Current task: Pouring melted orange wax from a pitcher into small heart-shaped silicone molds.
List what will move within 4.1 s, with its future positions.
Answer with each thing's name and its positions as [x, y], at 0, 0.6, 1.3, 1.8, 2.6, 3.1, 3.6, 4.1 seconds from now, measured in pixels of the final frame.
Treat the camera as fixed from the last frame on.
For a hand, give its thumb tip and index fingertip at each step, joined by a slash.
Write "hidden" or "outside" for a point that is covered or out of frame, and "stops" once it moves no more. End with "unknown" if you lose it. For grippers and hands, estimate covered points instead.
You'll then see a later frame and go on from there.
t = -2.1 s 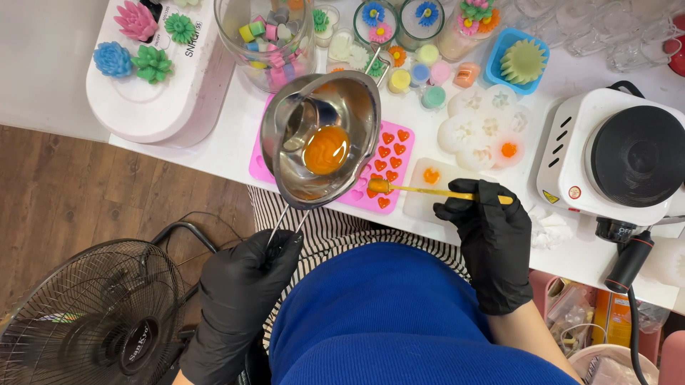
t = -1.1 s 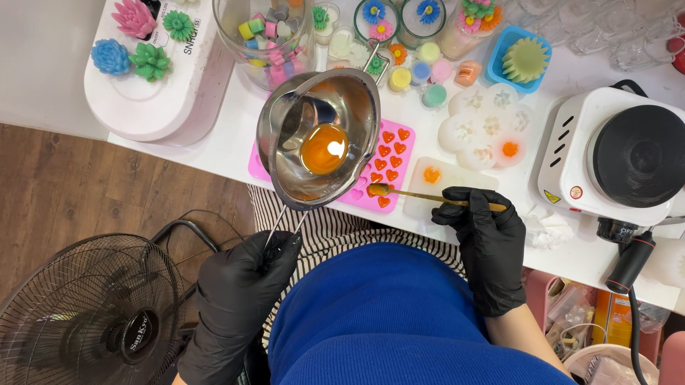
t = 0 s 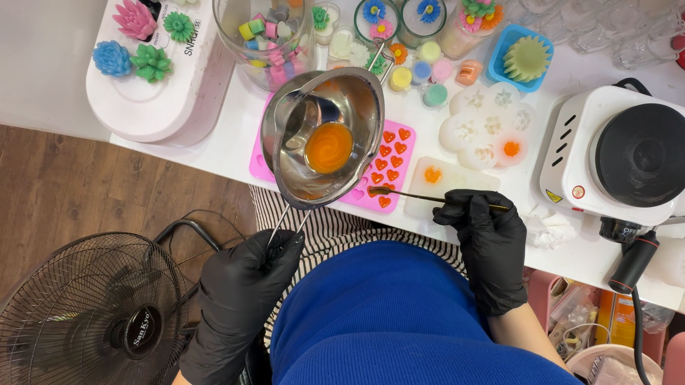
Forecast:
stainless steel pouring pitcher: [322, 137] [323, 136] [337, 103] [346, 99] [350, 95] stops
long gold spoon: [438, 199] [451, 193] [425, 157] [417, 160] [444, 157] stops
left hand: [297, 244]/[288, 235] [299, 240]/[290, 231] [319, 211]/[310, 202] [323, 200]/[314, 195] [319, 196]/[311, 188] [319, 197]/[311, 190] [316, 195]/[308, 187] [316, 198]/[308, 184]
right hand: [477, 200]/[463, 195] [498, 192]/[481, 189] [454, 171]/[439, 154] [441, 182]/[430, 160] [479, 179]/[460, 159] stops

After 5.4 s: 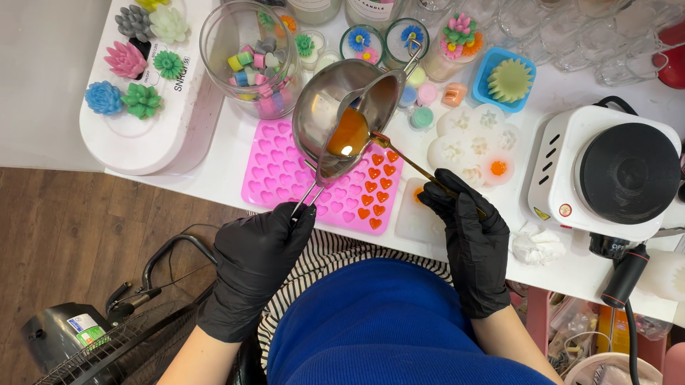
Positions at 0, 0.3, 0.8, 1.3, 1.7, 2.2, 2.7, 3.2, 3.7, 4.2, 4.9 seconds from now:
stainless steel pouring pitcher: [347, 118] [348, 118] [348, 117] [350, 117] [349, 117] [350, 116] [349, 116] [341, 116] [338, 119] [338, 128] [342, 129]

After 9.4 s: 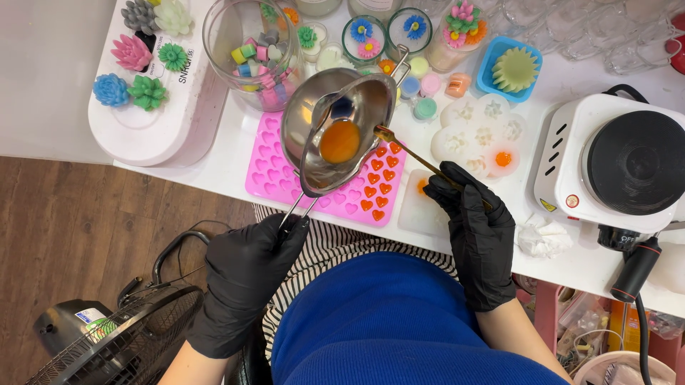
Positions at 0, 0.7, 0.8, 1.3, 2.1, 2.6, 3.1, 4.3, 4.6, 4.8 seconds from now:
stainless steel pouring pitcher: [338, 128] [337, 138] stops

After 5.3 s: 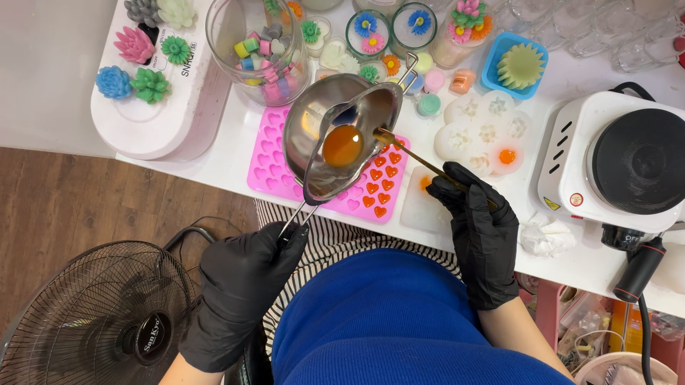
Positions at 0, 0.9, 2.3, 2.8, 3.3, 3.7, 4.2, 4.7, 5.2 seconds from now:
stainless steel pouring pitcher: [341, 135] [337, 153] [341, 153] stops
left hand: [303, 239]/[291, 226] [299, 250]/[286, 241] [298, 252]/[290, 236] stops

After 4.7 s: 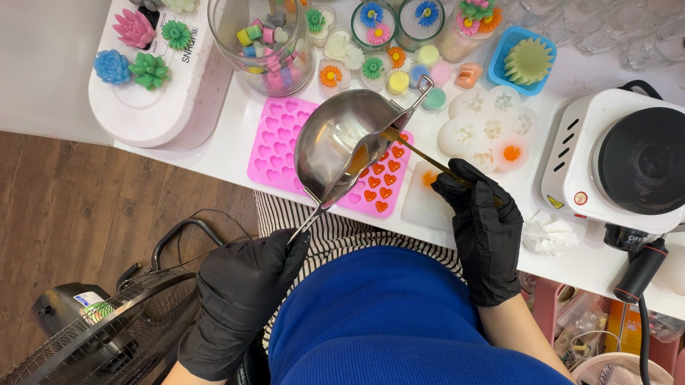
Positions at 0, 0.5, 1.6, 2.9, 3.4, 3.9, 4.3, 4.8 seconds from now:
left hand: [300, 244]/[293, 231] [301, 245]/[292, 230] [297, 245]/[284, 241] [296, 252]/[288, 237] [298, 254]/[288, 238] [298, 252]/[288, 241] [298, 258]/[288, 241] [299, 258]/[287, 242]

